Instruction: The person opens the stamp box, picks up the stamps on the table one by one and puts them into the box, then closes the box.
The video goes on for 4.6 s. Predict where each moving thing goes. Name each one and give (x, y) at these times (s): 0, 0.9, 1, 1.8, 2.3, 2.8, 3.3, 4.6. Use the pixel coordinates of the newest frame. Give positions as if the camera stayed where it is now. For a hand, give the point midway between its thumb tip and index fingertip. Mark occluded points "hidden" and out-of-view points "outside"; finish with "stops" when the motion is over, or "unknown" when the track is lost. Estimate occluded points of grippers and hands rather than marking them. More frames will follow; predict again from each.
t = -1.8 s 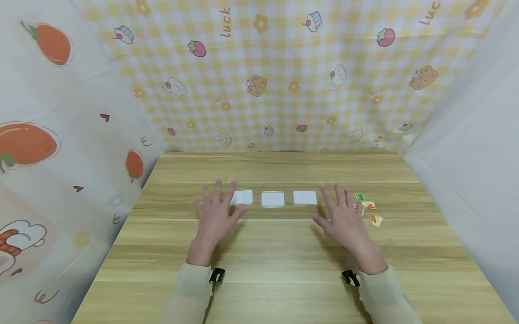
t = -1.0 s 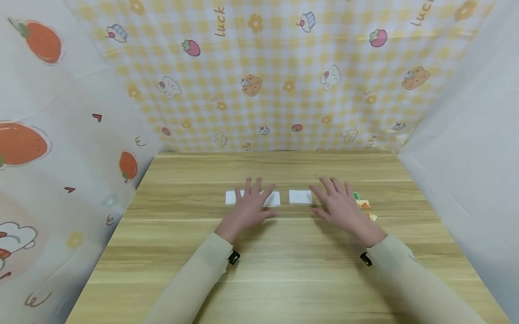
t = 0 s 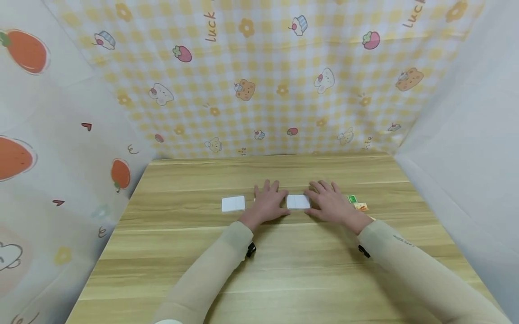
clear plastic box lid: (298, 202) (298, 202) (298, 202) (298, 205) (298, 205) (297, 202) (298, 195) (295, 180)
right hand: (303, 203) (303, 210) (303, 209) (303, 208) (301, 209) (303, 204) (304, 198) (299, 180)

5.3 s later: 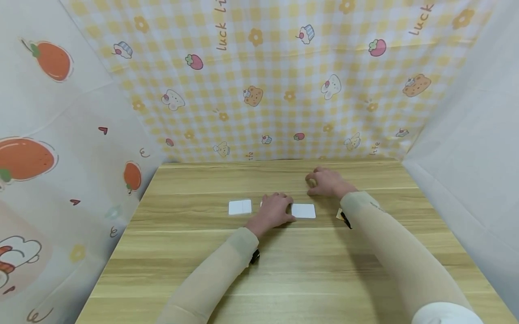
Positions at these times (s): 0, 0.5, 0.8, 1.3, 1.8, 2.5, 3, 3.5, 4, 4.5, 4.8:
left hand: (292, 213) (293, 212) (293, 212) (293, 212) (290, 210) (270, 206) (263, 208) stops
right hand: (305, 187) (306, 186) (306, 186) (306, 185) (305, 183) (290, 191) (279, 201) (275, 209) stops

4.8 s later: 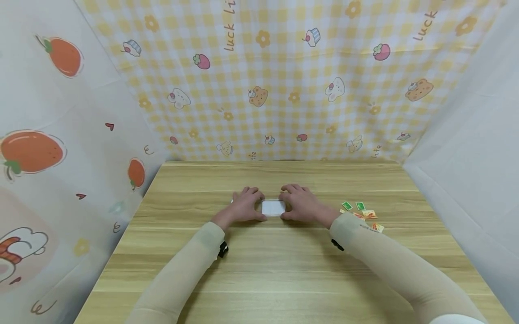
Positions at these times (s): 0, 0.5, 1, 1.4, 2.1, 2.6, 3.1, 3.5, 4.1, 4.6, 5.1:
clear plastic box lid: (273, 206) (274, 202) (276, 193) (277, 186) (275, 180) (274, 182) stops
left hand: (263, 209) (262, 210) (262, 211) (262, 210) (261, 210) (261, 210) (261, 210) (261, 210) (261, 210) (258, 205) (249, 204)
right hand: (277, 209) (280, 204) (282, 194) (282, 185) (279, 176) (279, 182) (278, 185) (277, 185) (277, 184) (274, 183) (265, 185)

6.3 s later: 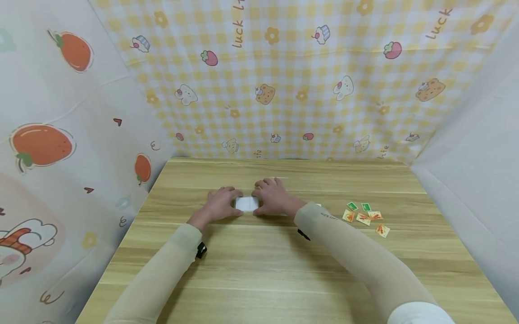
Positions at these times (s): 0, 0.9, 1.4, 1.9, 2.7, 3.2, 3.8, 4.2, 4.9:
clear plastic box lid: (247, 203) (245, 205) (245, 205) (245, 205) (246, 205) (248, 200) (248, 184) stops
right hand: (249, 205) (248, 207) (247, 207) (247, 207) (247, 206) (250, 203) (250, 184) stops

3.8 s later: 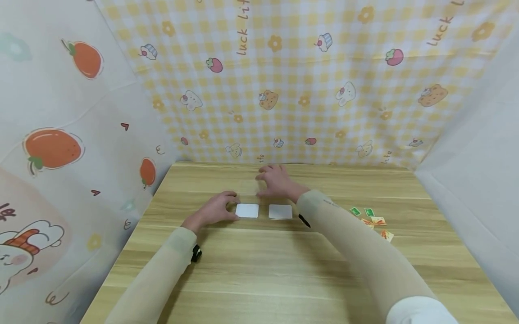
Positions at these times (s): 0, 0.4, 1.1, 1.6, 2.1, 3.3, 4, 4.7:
left hand: (237, 212) (236, 212) (236, 211) (237, 210) (236, 211) (256, 204) (291, 209) (302, 212)
right hand: (253, 188) (254, 186) (255, 188) (256, 189) (256, 186) (285, 186) (322, 199) (351, 214)

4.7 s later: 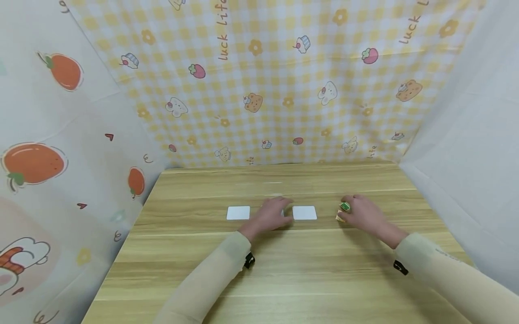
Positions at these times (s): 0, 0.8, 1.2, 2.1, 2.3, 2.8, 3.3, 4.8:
yellow stamp with red design: (341, 216) (342, 213) (340, 213) (339, 213) (337, 212) (334, 209) (324, 207) (311, 210)
right hand: (339, 209) (337, 211) (338, 213) (336, 213) (335, 212) (331, 208) (321, 206) (306, 212)

